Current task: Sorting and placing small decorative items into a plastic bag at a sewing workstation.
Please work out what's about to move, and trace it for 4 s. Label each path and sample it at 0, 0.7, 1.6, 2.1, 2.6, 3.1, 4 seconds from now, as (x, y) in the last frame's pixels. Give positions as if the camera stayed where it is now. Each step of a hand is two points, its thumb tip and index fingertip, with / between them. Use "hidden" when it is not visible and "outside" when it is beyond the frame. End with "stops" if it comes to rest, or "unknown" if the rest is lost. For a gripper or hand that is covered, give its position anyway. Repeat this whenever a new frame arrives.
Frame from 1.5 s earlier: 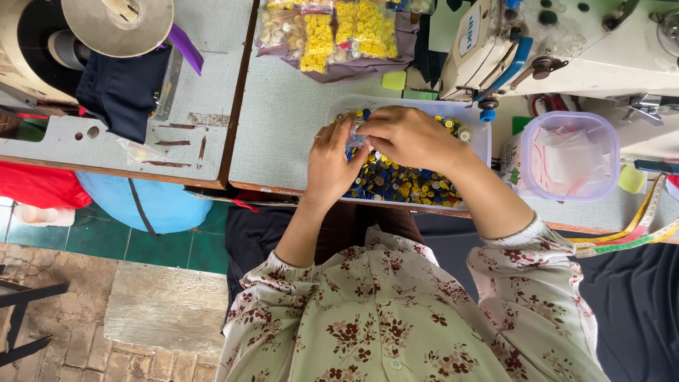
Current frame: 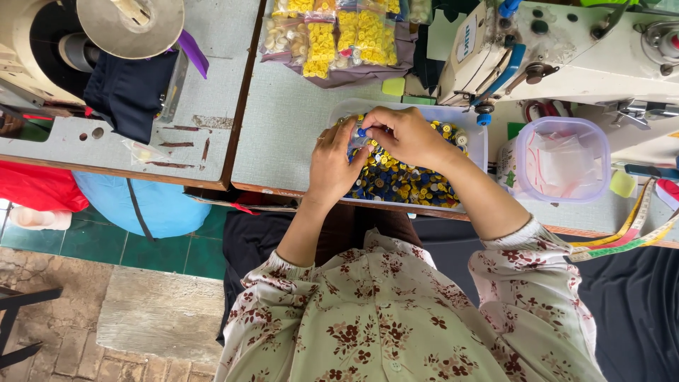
right hand: (369, 131)/(364, 127) (406, 158)/(402, 156) (395, 134)/(389, 137) (405, 124)/(397, 130) (408, 141)/(387, 132) (400, 148)/(399, 149) (403, 140)/(399, 144)

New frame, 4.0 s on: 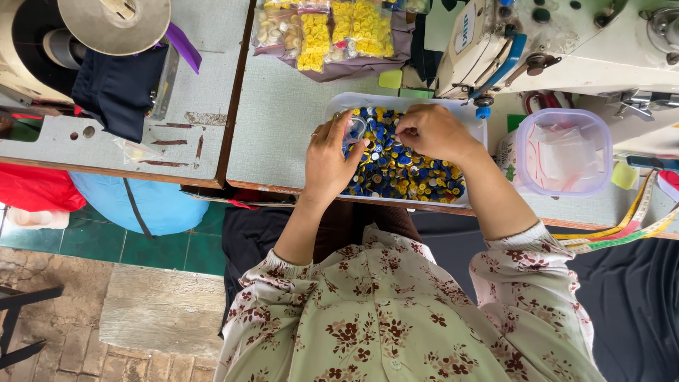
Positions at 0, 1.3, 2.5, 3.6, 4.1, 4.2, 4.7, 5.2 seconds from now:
right hand: (400, 134)/(397, 138) (391, 140)/(389, 139) (388, 131)/(386, 127) (394, 133)/(388, 133) (379, 120)/(375, 116) (369, 125)/(358, 123) (383, 124)/(379, 119) (383, 129)/(377, 128)

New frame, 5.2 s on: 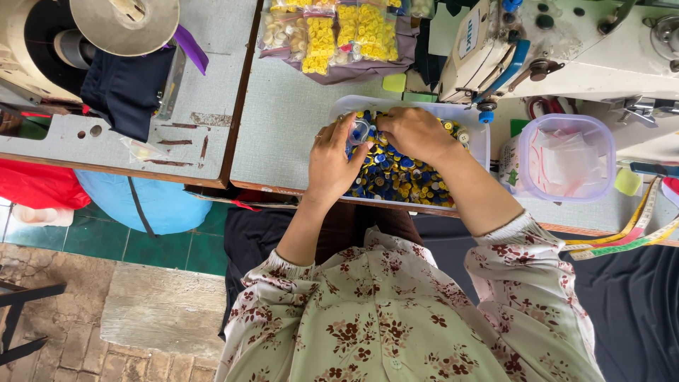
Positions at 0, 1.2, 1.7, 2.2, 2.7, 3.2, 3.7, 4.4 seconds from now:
blue button: hidden hidden (404, 144) (369, 126) hidden hidden hidden hidden
right hand: (387, 131)/(381, 131) (397, 152)/(390, 146) (402, 152)/(395, 144) (372, 126)/(359, 122) (403, 138)/(401, 137) (407, 130)/(399, 128) (378, 125)/(370, 128) (401, 137)/(386, 137)

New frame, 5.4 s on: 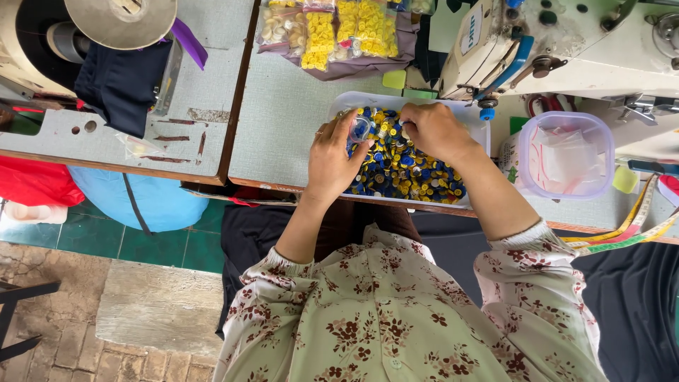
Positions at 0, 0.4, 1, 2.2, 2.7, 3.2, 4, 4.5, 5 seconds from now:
clear zip bag of blue buttons: (359, 129) (360, 130) (357, 134) (375, 136) (377, 142) (374, 141) (375, 148) (370, 144) (372, 150)
left hand: (370, 142)/(357, 112) (371, 141)/(358, 112) (369, 142)/(358, 113) (388, 157)/(362, 100) (365, 134)/(367, 131) (370, 133)/(368, 129) (368, 138)/(367, 138) (359, 133)/(360, 135) (369, 136)/(369, 141)
right hand: (408, 125)/(405, 124) (401, 128)/(401, 126) (370, 128)/(363, 132) (379, 132)/(390, 126) (376, 138)/(375, 133) (380, 131)/(384, 127) (374, 141)/(378, 139) (375, 136)/(379, 135) (370, 147)/(375, 146)

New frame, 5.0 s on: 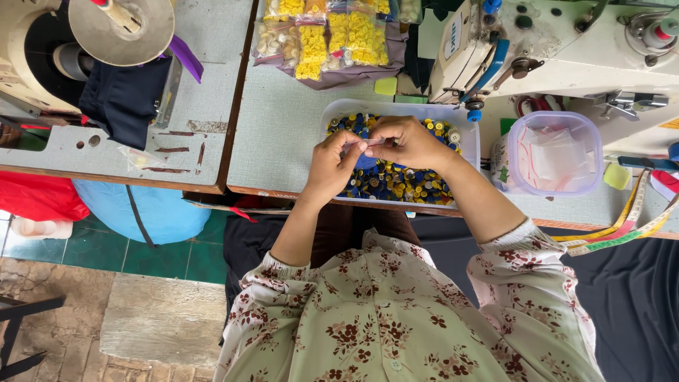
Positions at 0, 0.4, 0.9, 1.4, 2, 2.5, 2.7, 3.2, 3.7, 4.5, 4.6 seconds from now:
clear zip bag of blue buttons: (365, 155) (372, 132) (369, 121) (365, 73) (326, 29) (331, 25) stops
small clear zip bag: hidden hidden hidden hidden hidden hidden hidden hidden (535, 133) (356, 134) (357, 136)
left hand: (363, 142)/(363, 146) (373, 156)/(359, 126) (365, 142)/(357, 124) (359, 141)/(341, 112) (351, 141)/(335, 111) (353, 136)/(337, 108) (356, 135)/(337, 105) (368, 133)/(356, 103) (362, 135)/(353, 106) (371, 146)/(354, 104) (370, 146)/(356, 106)
right hand: (364, 152)/(369, 151) (373, 139)/(364, 118) (375, 138)/(366, 125) (371, 83)/(377, 47) (336, 42)/(329, 16) (352, 84)/(344, 81) (371, 124)/(365, 123) (550, 153)/(556, 158) (553, 142)/(552, 156) (371, 128)/(363, 126) (366, 130)/(352, 131)

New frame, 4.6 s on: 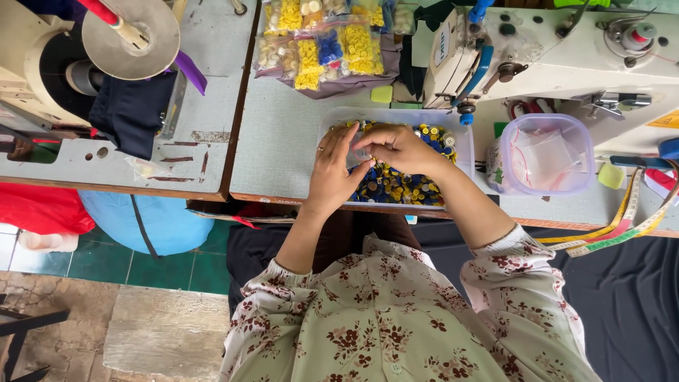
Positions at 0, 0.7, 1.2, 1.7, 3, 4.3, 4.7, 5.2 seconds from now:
small clear zip bag: (359, 152) (352, 135) (358, 142) (358, 148) (365, 156) (355, 140) (360, 142) (360, 145)
blue button: hidden hidden (401, 158) (369, 134) hidden hidden hidden hidden
blue button: hidden hidden hidden hidden hidden (397, 151) (378, 137) (372, 139)
left hand: (371, 161)/(357, 123) (370, 145)/(346, 112) (375, 154)/(357, 122) (374, 157)/(359, 125) (383, 171)/(374, 140) (371, 153)/(353, 120) (371, 156)/(358, 122) (369, 154)/(357, 126)
right hand: (367, 146)/(354, 146) (397, 173)/(387, 164) (402, 159)/(395, 153) (371, 134)/(367, 128) (380, 159)/(368, 162) (396, 158)/(390, 150) (375, 146)/(370, 140) (377, 144)/(369, 143)

